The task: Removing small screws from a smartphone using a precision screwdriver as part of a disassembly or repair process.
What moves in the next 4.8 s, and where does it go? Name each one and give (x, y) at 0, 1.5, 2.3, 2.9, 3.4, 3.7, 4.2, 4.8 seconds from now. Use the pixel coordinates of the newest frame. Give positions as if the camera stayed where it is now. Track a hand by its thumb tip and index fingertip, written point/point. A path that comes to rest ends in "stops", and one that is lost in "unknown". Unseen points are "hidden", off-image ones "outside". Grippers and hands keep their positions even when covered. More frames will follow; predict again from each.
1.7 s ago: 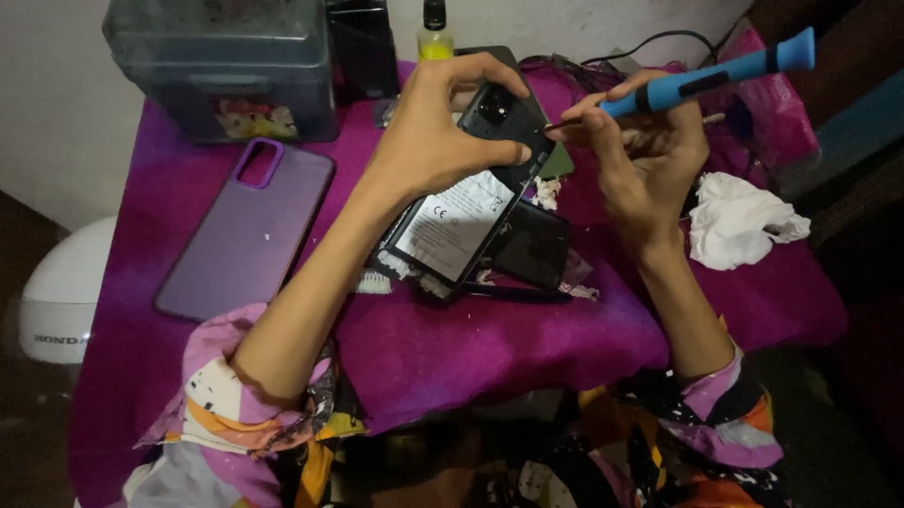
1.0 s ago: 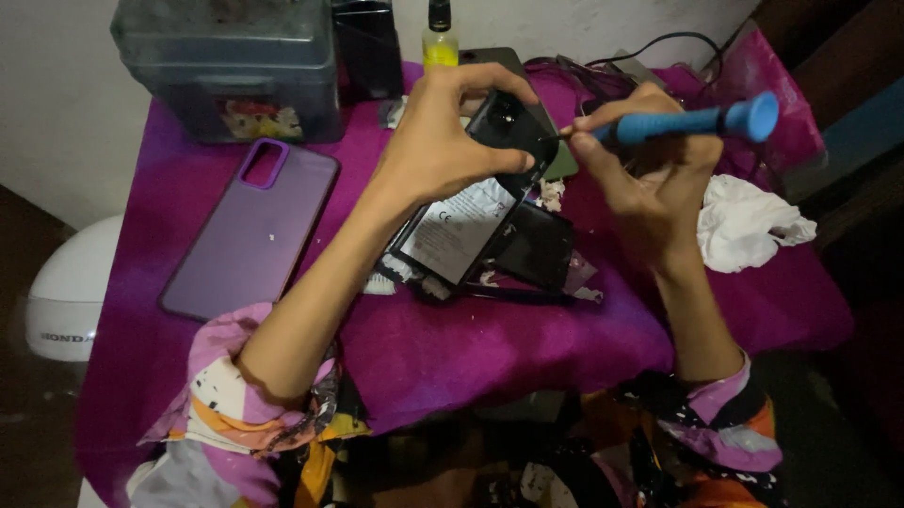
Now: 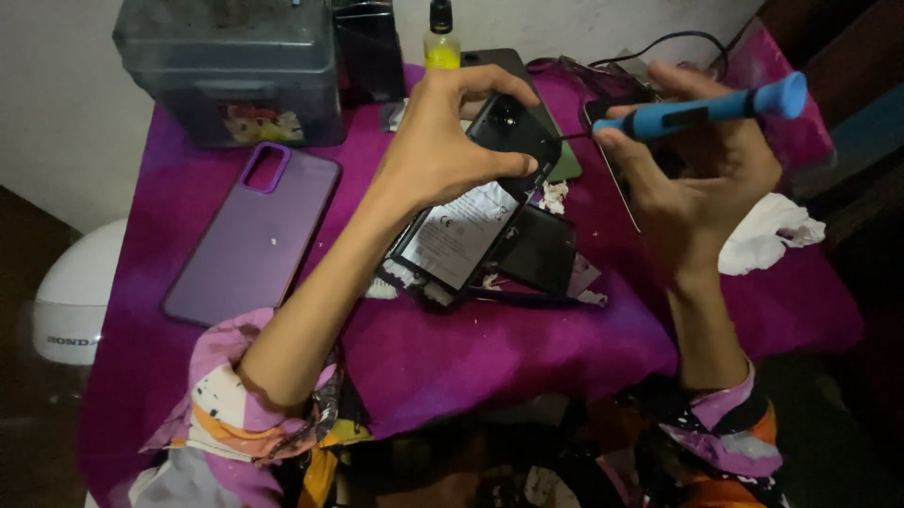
blue precision screwdriver: (689, 114) (696, 97) (736, 66) (756, 74) (757, 85) (758, 95) (757, 107) (746, 106)
opened smartphone with exposed battery: (475, 202) (477, 206) (481, 205) (489, 213) (490, 218) (487, 215) stops
left hand: (535, 160)/(536, 109) (541, 168)/(539, 113) (546, 169)/(543, 112) (562, 193)/(577, 138) (562, 200)/(582, 143) (562, 194)/(575, 138) (556, 191)/(564, 133) (556, 193)/(564, 136)
right hand: (599, 119)/(657, 70) (615, 110)/(643, 79) (683, 83)/(705, 36) (726, 89)/(730, 35) (717, 101)/(731, 49) (706, 110)/(738, 58) (709, 116)/(739, 83) (693, 117)/(725, 82)

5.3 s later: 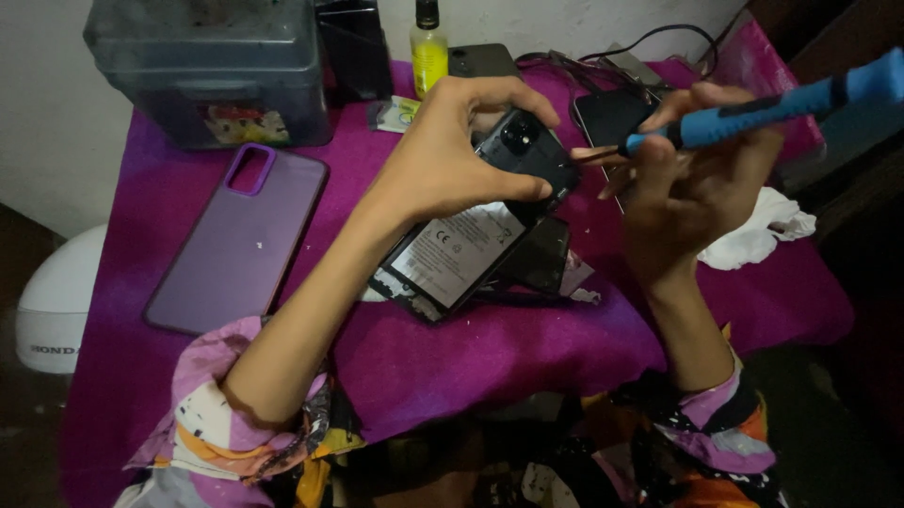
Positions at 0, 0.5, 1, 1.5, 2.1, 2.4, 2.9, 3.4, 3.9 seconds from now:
blue precision screwdriver: (736, 120) (704, 162) (694, 159) (687, 142) (687, 116) (690, 88) (697, 104) (709, 135) (750, 123)
left hand: (547, 192)/(554, 134) (545, 189)/(551, 135) (547, 187)/(550, 130) (540, 163)/(538, 110) (542, 169)/(537, 114) (536, 159)/(526, 104) (540, 166)/(537, 115) (558, 145)/(545, 113) (554, 148)/(546, 120)
right hand: (665, 130)/(699, 102) (627, 163)/(657, 134) (618, 146)/(658, 134) (597, 131)/(631, 118) (586, 113)/(622, 103) (643, 114)/(657, 40) (643, 121)/(655, 102) (624, 137)/(661, 119) (658, 119)/(686, 104)

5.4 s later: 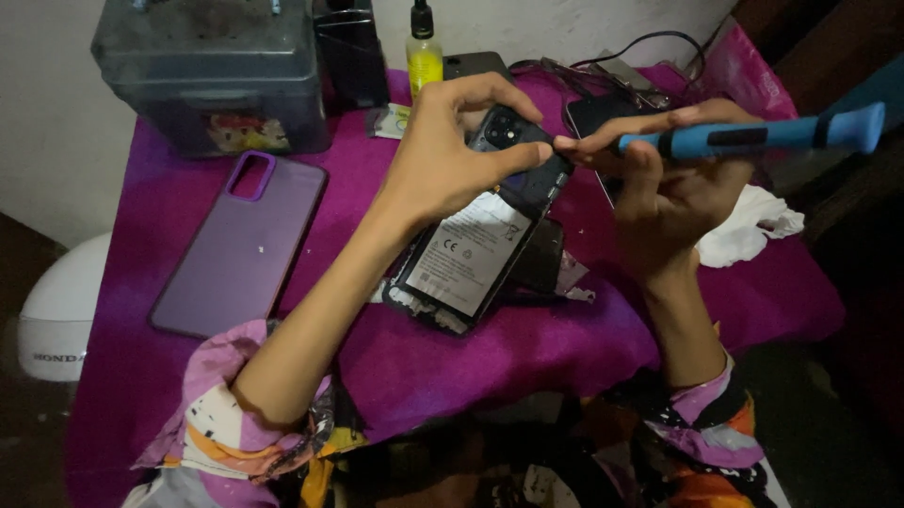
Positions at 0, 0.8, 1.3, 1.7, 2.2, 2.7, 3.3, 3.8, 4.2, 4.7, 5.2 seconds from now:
blue precision screwdriver: (722, 140) (714, 95) (655, 98) (658, 102) (643, 95) (601, 109) (591, 115) (595, 114) (595, 114) (607, 111) (632, 101)
opened smartphone with exposed battery: (479, 220) (474, 227) (455, 237) (453, 231) (451, 227) (427, 222) (444, 221) (439, 236) stops
left hand: (548, 150)/(538, 123) (538, 157)/(526, 137) (517, 173)/(513, 156) (519, 167)/(512, 149) (520, 168)/(512, 148) (490, 180)/(489, 157) (512, 199)/(515, 181) (496, 208)/(493, 193) (501, 208)/(503, 190) (494, 213)/(498, 195) (535, 169)/(545, 172)
right hand: (639, 134)/(668, 120) (645, 104)/(666, 88) (608, 109)/(619, 97) (608, 112)/(623, 100) (609, 101)/(615, 94) (581, 105)/(575, 112) (570, 115)/(565, 123) (577, 111)/(573, 125) (574, 109)/(573, 122) (590, 105)/(584, 113) (615, 93)/(607, 109)

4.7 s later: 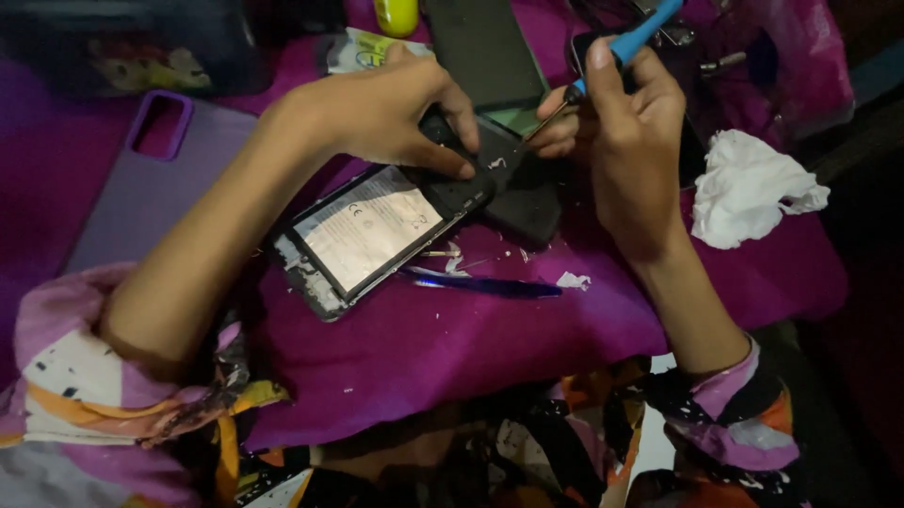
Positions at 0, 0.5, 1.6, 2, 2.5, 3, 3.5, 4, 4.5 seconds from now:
blue precision screwdriver: (617, 55) (653, 44) (754, 71) (751, 86) (754, 91) (732, 104) (756, 89) (776, 83) (804, 86)
left hand: (467, 179)/(475, 155) (518, 135)/(530, 138) (530, 152)/(534, 135) (529, 153)/(531, 137) (529, 158)/(531, 145) (527, 163)/(528, 154) (535, 162)/(535, 154) (532, 168)/(542, 145) (441, 145)/(390, 145)
right hand: (595, 47)/(586, 56) (632, 32)/(617, 53) (667, 78)/(687, 59) (658, 98)/(695, 71) (660, 104)/(695, 75) (631, 118)/(670, 99) (649, 99)/(695, 74) (680, 94)/(708, 72) (711, 87)/(734, 59)

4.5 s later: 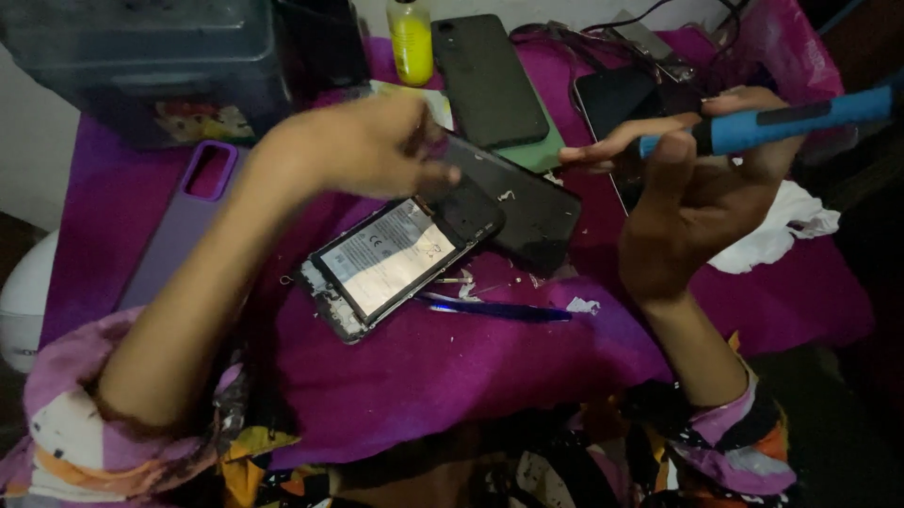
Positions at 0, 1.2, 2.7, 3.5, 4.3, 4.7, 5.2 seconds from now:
blue precision screwdriver: (763, 126) (744, 117) (732, 141) (690, 176) (666, 183) (663, 131) (637, 122)
opened smartphone with exposed battery: (404, 254) (392, 230) (439, 212) (438, 213) (440, 216) (433, 210) (429, 210)
left hand: (454, 180)/(409, 181) (450, 221)/(422, 172) (508, 192)/(511, 151) (507, 191)/(510, 144) (507, 195)/(513, 149) (496, 180)/(511, 124) (495, 176)/(505, 110)
right hand: (683, 128)/(702, 104) (658, 124)/(685, 111) (649, 143)/(678, 124) (604, 176)/(642, 152) (582, 181)/(614, 153) (580, 128)/(608, 119) (584, 129)/(584, 119)

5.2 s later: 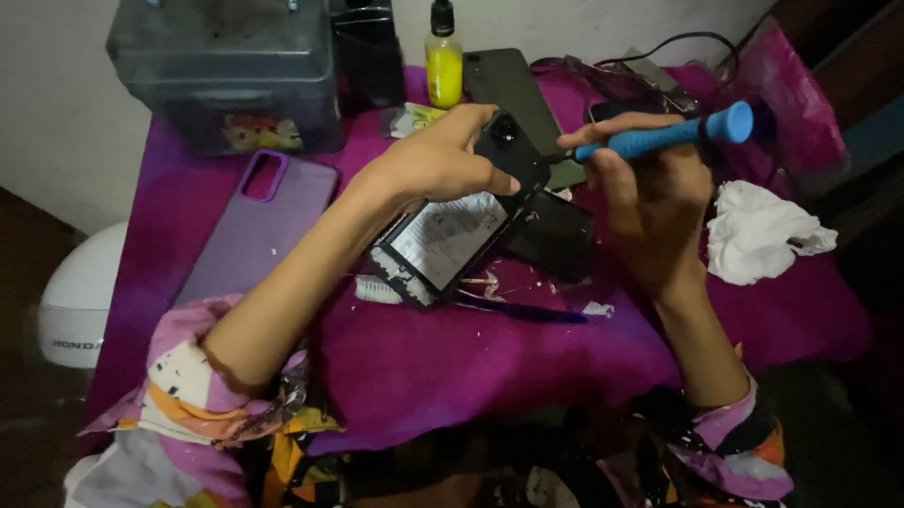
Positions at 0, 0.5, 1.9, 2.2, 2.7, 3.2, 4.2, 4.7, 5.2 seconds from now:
blue precision screwdriver: (650, 138) (654, 139) (668, 171) (691, 155) (690, 175) (695, 170) (696, 123) (679, 126) (692, 143)
opened smartphone with exposed battery: (462, 213) (464, 210) (474, 210) (478, 211) (479, 212) (475, 213) (477, 179) (480, 176) (490, 176)
left hand: (518, 187)/(527, 130) (515, 177)/(523, 134) (531, 182)/(527, 123) (537, 181)/(525, 112) (555, 153)/(534, 151) (548, 157)/(525, 155) (537, 108)/(508, 109) (541, 102)/(516, 93) (555, 105)/(515, 93)
right hand: (604, 144)/(603, 136) (620, 147)/(617, 123) (618, 169)/(659, 152) (637, 154)/(647, 131) (627, 178)/(652, 152) (588, 148)/(662, 142) (666, 143)/(680, 101) (641, 111)/(661, 133) (645, 144)/(677, 143)

